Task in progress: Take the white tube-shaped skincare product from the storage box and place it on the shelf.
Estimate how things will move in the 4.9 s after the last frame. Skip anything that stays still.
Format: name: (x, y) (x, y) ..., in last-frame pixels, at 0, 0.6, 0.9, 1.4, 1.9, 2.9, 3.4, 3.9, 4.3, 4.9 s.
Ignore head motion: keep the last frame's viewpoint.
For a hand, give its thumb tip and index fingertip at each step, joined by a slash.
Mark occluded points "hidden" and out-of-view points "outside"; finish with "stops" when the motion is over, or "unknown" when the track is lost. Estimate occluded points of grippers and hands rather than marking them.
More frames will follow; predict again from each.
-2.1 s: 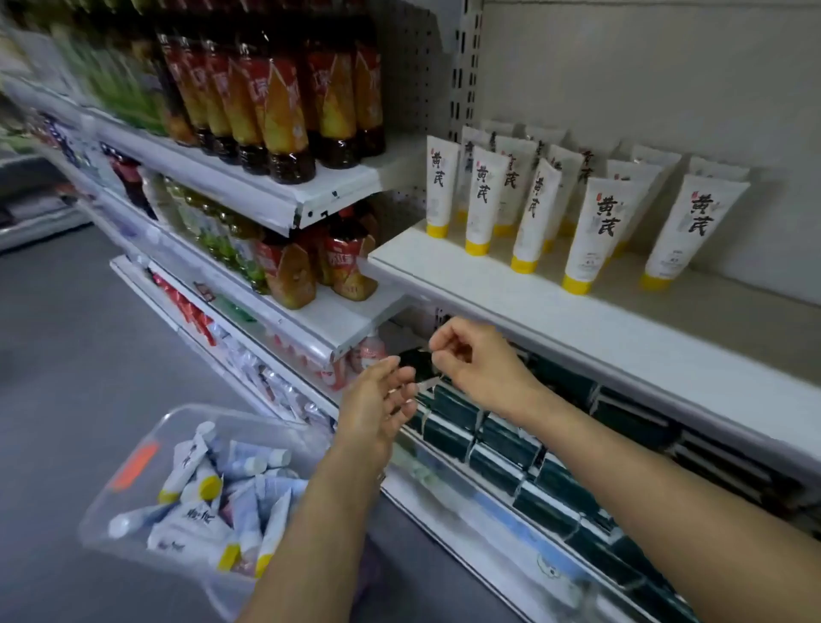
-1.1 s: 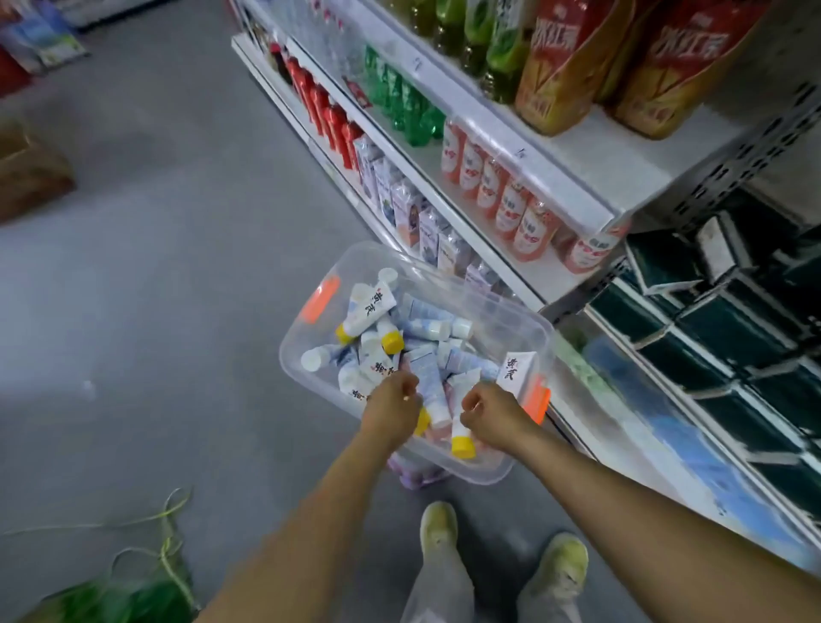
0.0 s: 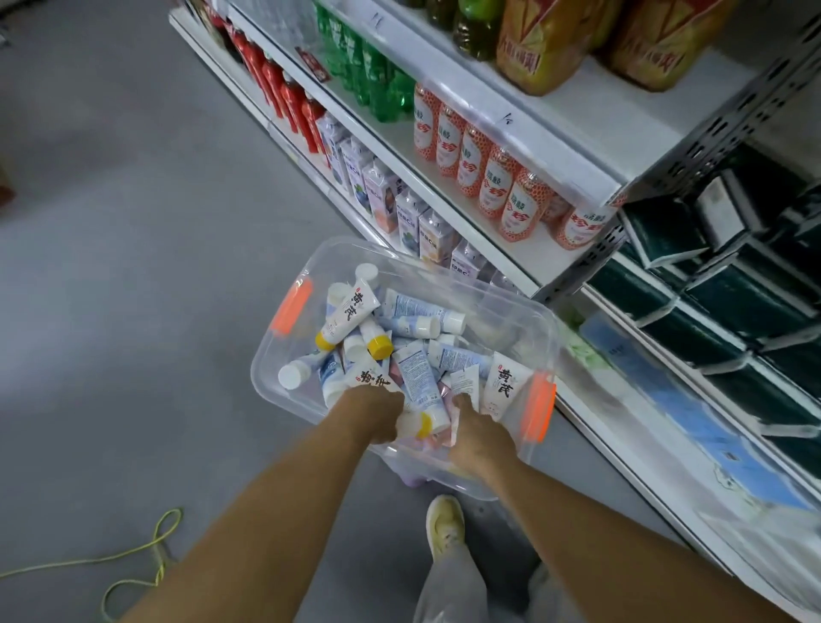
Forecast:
white tube with yellow cap: (463, 396) (465, 406) (502, 345) (712, 272) outside hidden hidden hidden hidden hidden
white tube with yellow cap: (404, 421) (400, 386) (415, 360) (537, 249) outside hidden hidden hidden outside outside
left hand: (389, 422)/(392, 401) (417, 393)/(409, 391) (450, 375)/(445, 362) (628, 260)/(607, 250) outside unknown
right hand: (430, 436)/(455, 399) (455, 401)/(468, 418) (525, 352)/(525, 381) (767, 306)/(678, 338) outside unknown

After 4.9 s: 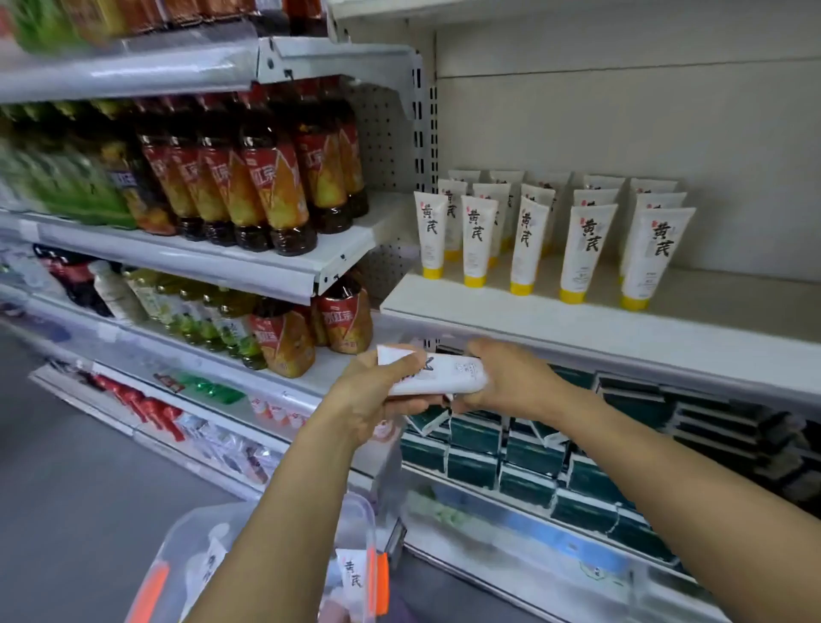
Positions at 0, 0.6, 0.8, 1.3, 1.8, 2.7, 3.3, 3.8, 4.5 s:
white tube with yellow cap: (432, 372) (418, 283) (427, 242) (416, 243) stops
left hand: (425, 356)/(421, 357) (390, 277)/(391, 275) (391, 265)/(397, 265) (388, 251)/(396, 263) (378, 272)/(383, 272) (287, 454)/(298, 452) (239, 584)/(250, 582) (191, 612)/(175, 605) (220, 597)/(197, 602)
right hand: (450, 409)/(466, 372) (410, 313)/(408, 301) (405, 273)/(416, 263) (396, 285)/(414, 260) (434, 290)/(435, 266) (359, 434)/(361, 431) (311, 549)/(303, 548) (244, 587)/(250, 577) (216, 592)/(235, 592)

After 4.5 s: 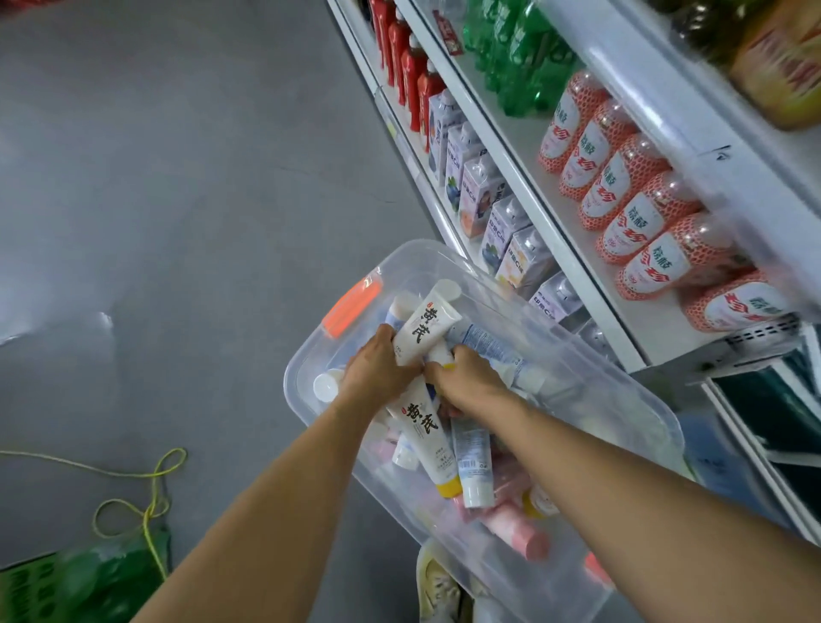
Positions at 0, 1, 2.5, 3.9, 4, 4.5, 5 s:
white tube with yellow cap: (440, 356) (780, 467) hidden hidden hidden hidden hidden
white tube with yellow cap: (421, 331) (564, 370) hidden hidden hidden hidden hidden
left hand: (419, 361)/(395, 342) (662, 425)/(630, 400) unknown
right hand: (422, 360)/(436, 369) (743, 492)/(705, 499) unknown

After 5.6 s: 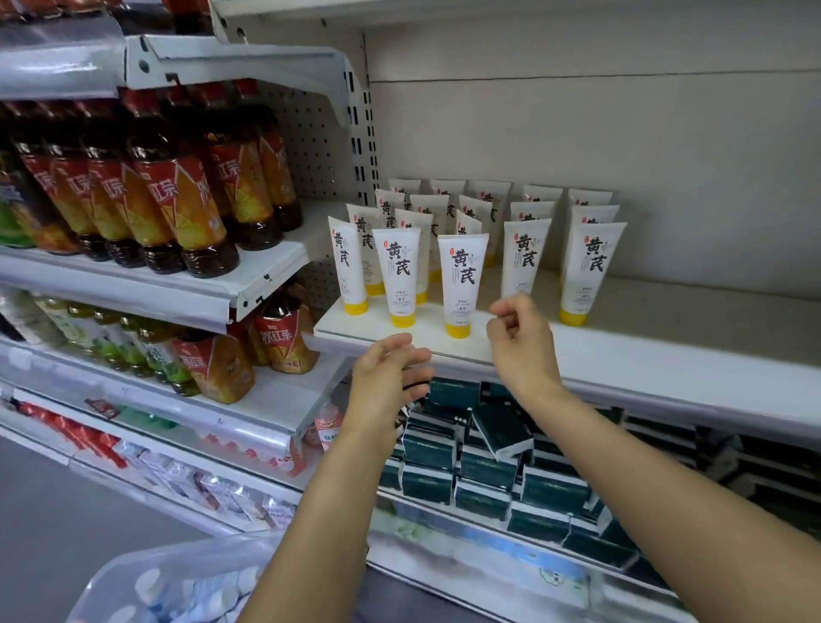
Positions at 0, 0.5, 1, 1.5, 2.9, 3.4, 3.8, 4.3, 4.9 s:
white tube with yellow cap: hidden hidden outside outside outside (216, 597) (240, 542) (360, 467) (530, 293)
white tube with yellow cap: hidden outside outside outside outside outside (199, 604) (324, 515) (432, 397)
left hand: (410, 347)/(411, 337) (344, 429)/(354, 423) (197, 548)/(205, 539) outside outside outside (209, 573)/(226, 573) (329, 477)/(352, 472) (425, 365)/(443, 372)
right hand: (496, 319)/(491, 309) (420, 401)/(410, 397) (308, 517)/(287, 525) (256, 589)/(240, 598) (276, 619)/(275, 614) (237, 546)/(242, 542) (246, 501)/(251, 494) (353, 494)/(354, 459) (498, 335)/(515, 296)

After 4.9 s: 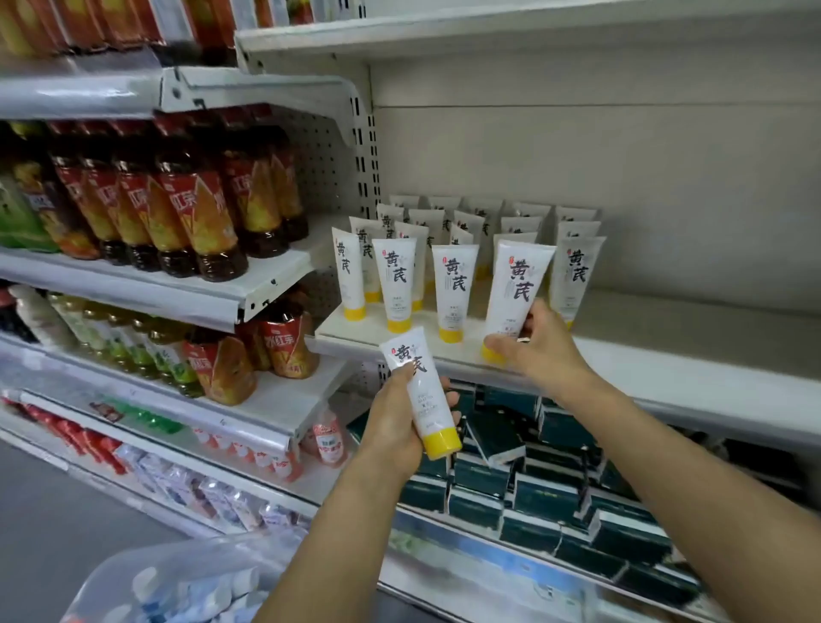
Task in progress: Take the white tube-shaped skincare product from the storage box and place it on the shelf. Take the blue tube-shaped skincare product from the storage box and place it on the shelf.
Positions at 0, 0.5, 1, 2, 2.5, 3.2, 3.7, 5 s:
white tube with yellow cap: (422, 392) (457, 374) (475, 381) (608, 311) (581, 311) stops
left hand: (417, 364)/(434, 372) (447, 349)/(461, 354) (463, 356)/(473, 358) (560, 325)/(557, 314) (567, 319)/(560, 317) (526, 345)/(531, 345) (427, 411)/(438, 412) outside
right hand: (485, 337)/(501, 302) (497, 339)/(509, 305) (536, 338)/(533, 320) (572, 343)/(583, 319) (568, 353)/(566, 318) (613, 360)/(621, 351) (497, 406)/(500, 404) (257, 610)/(257, 601)

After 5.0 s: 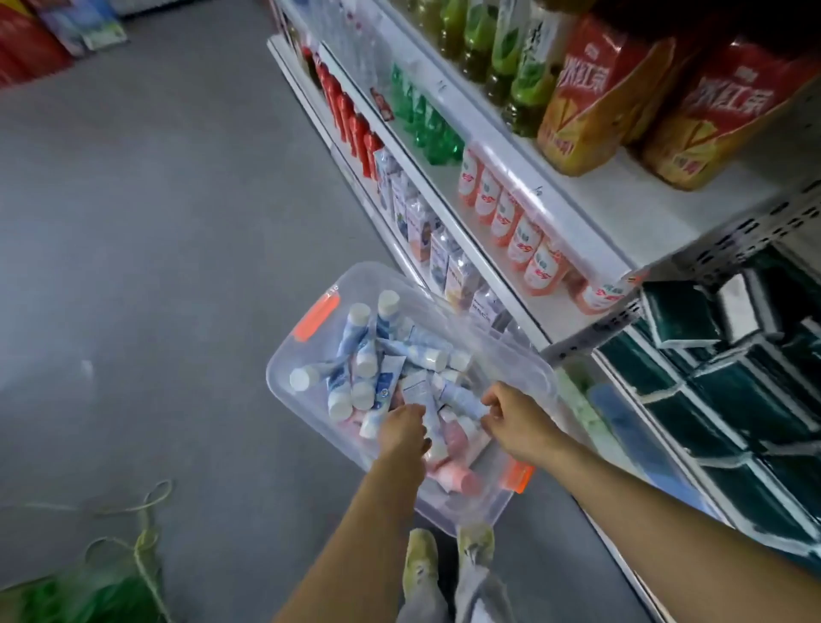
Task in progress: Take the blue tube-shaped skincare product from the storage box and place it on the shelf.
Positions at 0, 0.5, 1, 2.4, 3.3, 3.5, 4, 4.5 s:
left hand: (422, 412)/(427, 411) (444, 417)/(395, 397) (436, 415)/(437, 422) unknown
right hand: (485, 415)/(485, 405) (479, 416)/(480, 397) (464, 425)/(479, 395) unknown

